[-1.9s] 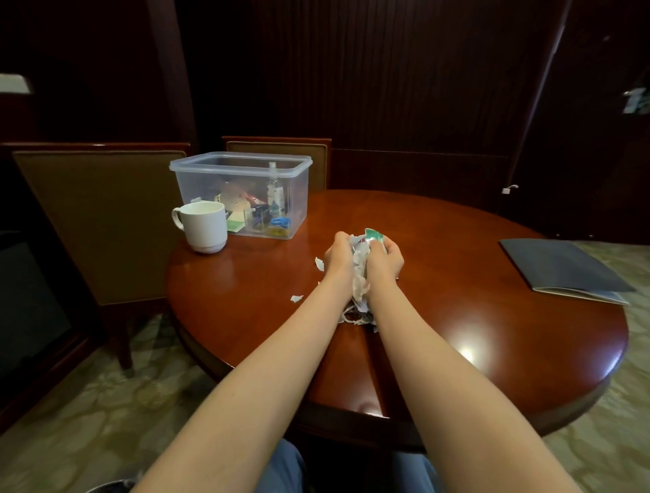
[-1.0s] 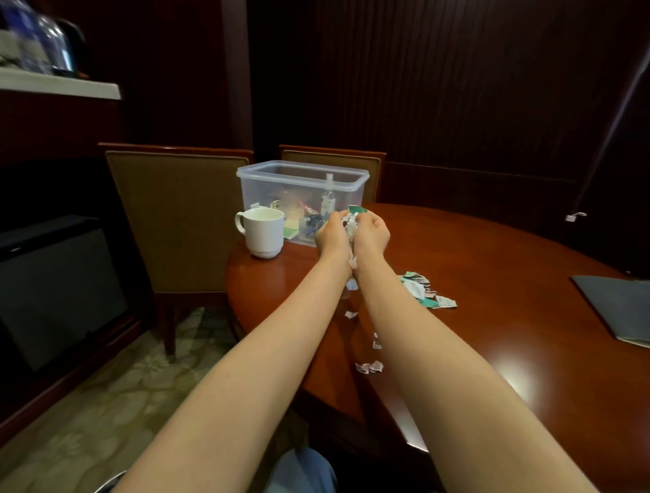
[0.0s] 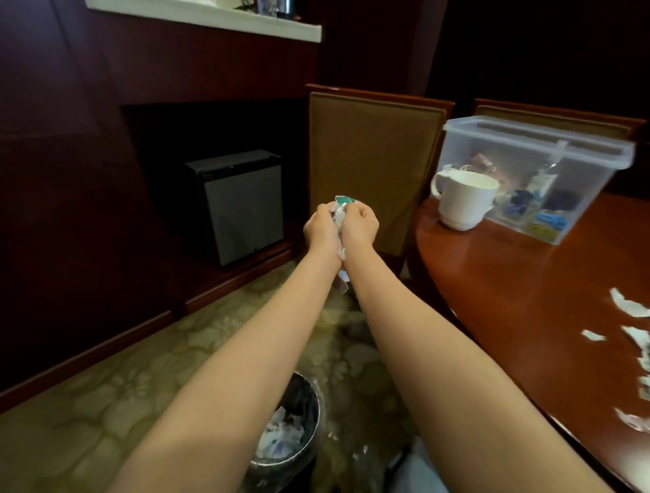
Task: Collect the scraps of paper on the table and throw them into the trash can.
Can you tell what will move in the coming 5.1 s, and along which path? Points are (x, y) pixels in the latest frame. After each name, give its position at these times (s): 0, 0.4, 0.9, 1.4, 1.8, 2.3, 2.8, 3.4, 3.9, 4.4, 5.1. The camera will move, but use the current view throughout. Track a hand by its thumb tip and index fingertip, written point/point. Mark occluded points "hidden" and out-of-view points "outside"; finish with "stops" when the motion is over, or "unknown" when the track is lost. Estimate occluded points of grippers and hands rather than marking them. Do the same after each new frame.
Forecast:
bunch of white and teal paper scraps: (340, 217) (284, 278) (284, 339) (281, 386) (283, 434) (283, 434) (283, 434) (283, 434) hidden hidden hidden
bunch of white and green-patterned paper scraps: (638, 330) (638, 330) (638, 330) (638, 330) (638, 330) (638, 330) (638, 330) (638, 330) (638, 330) (638, 330) outside
left hand: (331, 210)/(340, 209) (273, 276)/(281, 271) (268, 337)/(271, 328) (261, 366)/(269, 357) (247, 367)/(265, 364) (250, 329)/(270, 326) (270, 273)/(290, 268) (364, 223)/(384, 215) (522, 247)/(547, 249) outside outside
right hand: (351, 208)/(346, 202) (288, 271)/(284, 266) (286, 326)/(284, 322) (278, 358)/(278, 360) (283, 362)/(279, 368) (299, 325)/(291, 332) (329, 273)/(317, 279) (456, 218)/(428, 218) outside/(613, 255) outside outside

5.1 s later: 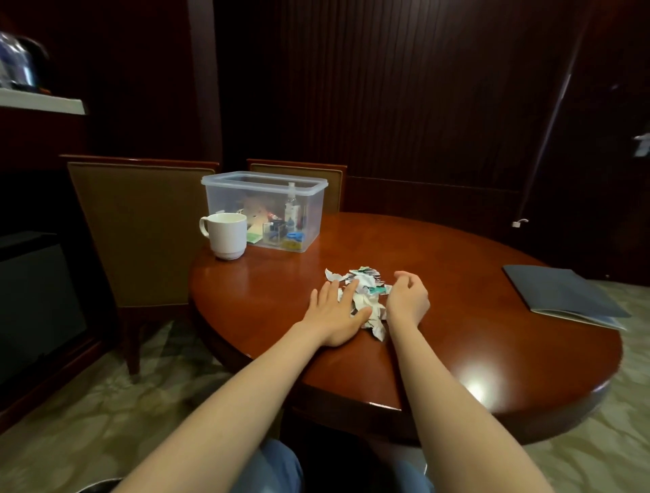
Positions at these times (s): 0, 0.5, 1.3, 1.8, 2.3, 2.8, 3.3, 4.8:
bunch of white and green-patterned paper scraps: (367, 295) (365, 293) (353, 302) (374, 284) (387, 277) (351, 264) (302, 222) (65, 430)
left hand: (366, 306)/(354, 277) (349, 266)/(336, 257) (339, 260)/(339, 249) (391, 316)/(363, 265) (339, 285)/(359, 279) (339, 264)/(355, 256) (284, 217)/(298, 222) (32, 427)/(45, 424)
right hand: (410, 280)/(398, 273) (383, 265)/(383, 263) (340, 290)/(339, 276) (387, 275)/(379, 280) (398, 270)/(393, 264) (360, 261)/(351, 254) (304, 228)/(297, 220) (55, 425)/(43, 429)

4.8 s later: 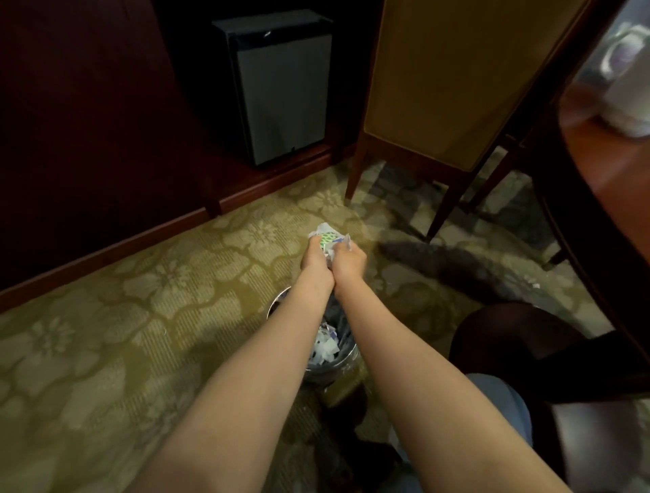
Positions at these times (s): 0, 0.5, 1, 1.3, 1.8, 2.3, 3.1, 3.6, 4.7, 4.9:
bunch of white and green-patterned paper scraps: (328, 242) (321, 285) (323, 318) (326, 344) stops
left hand: (323, 238)/(335, 244) (315, 276)/(326, 281) (306, 299)/(317, 298) (306, 298)/(317, 293) (312, 273)/(319, 272) (349, 207)/(364, 194) (613, 121)/(643, 106) outside outside outside
right hand: (338, 246)/(327, 242) (331, 285)/(327, 287) (327, 298)/(324, 309) (335, 300)/(335, 311) (363, 279)/(352, 284) (439, 220)/(417, 213) outside outside outside outside

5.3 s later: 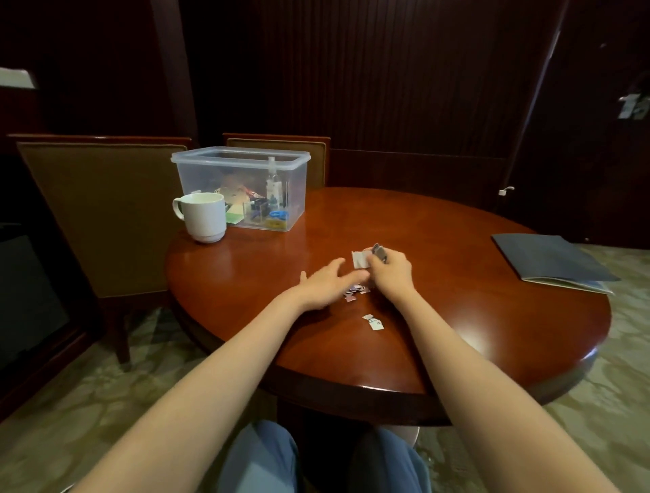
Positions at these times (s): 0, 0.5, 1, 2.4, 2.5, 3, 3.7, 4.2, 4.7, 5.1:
bunch of grey-white paper scraps: (370, 257) (389, 271) (367, 267) (264, 274) (246, 274) (182, 276) (179, 285) (187, 283) (188, 289) (176, 297)
bunch of small purple and white paper scraps: (354, 292) (359, 298) (330, 298) (253, 304) (243, 304) (204, 314) (186, 325) (194, 341) (192, 347) (200, 354)
left hand: (365, 270)/(346, 257) (371, 286)/(371, 284) (326, 268)/(332, 277) (168, 344)/(166, 328) (167, 347)/(168, 328) (157, 338)/(162, 317) (152, 338)/(161, 316) (155, 345)/(163, 323) (159, 351)/(164, 325) (173, 362)/(177, 334)
right hand: (373, 255)/(363, 261) (387, 269)/(382, 282) (364, 248)/(353, 265) (281, 255)/(262, 274) (264, 253)/(243, 276) (190, 259)/(179, 292) (201, 260)/(182, 286) (211, 262)/(190, 282) (209, 267)/(191, 284) (197, 270)/(181, 286)

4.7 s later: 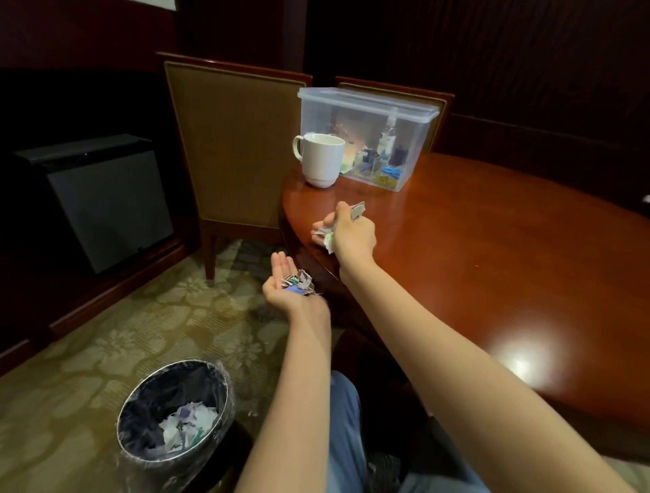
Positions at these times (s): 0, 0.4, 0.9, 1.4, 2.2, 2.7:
bunch of grey-white paper scraps: (337, 228) (327, 230) (307, 233) (257, 247) (168, 342) (176, 366)
bunch of small purple and white paper scraps: (299, 284) (304, 292) (297, 296) (233, 290) (162, 362) (169, 379)
left hand: (274, 280)/(278, 257) (284, 293)/(287, 268) (282, 297)/(283, 272) (214, 293)/(219, 265) (134, 360)/(147, 342) (134, 369)/(154, 356)
right hand: (337, 211)/(322, 224) (326, 211)/(313, 224) (308, 213)/(292, 228) (260, 232)/(244, 244) (154, 327)/(156, 336) (181, 335)/(165, 357)

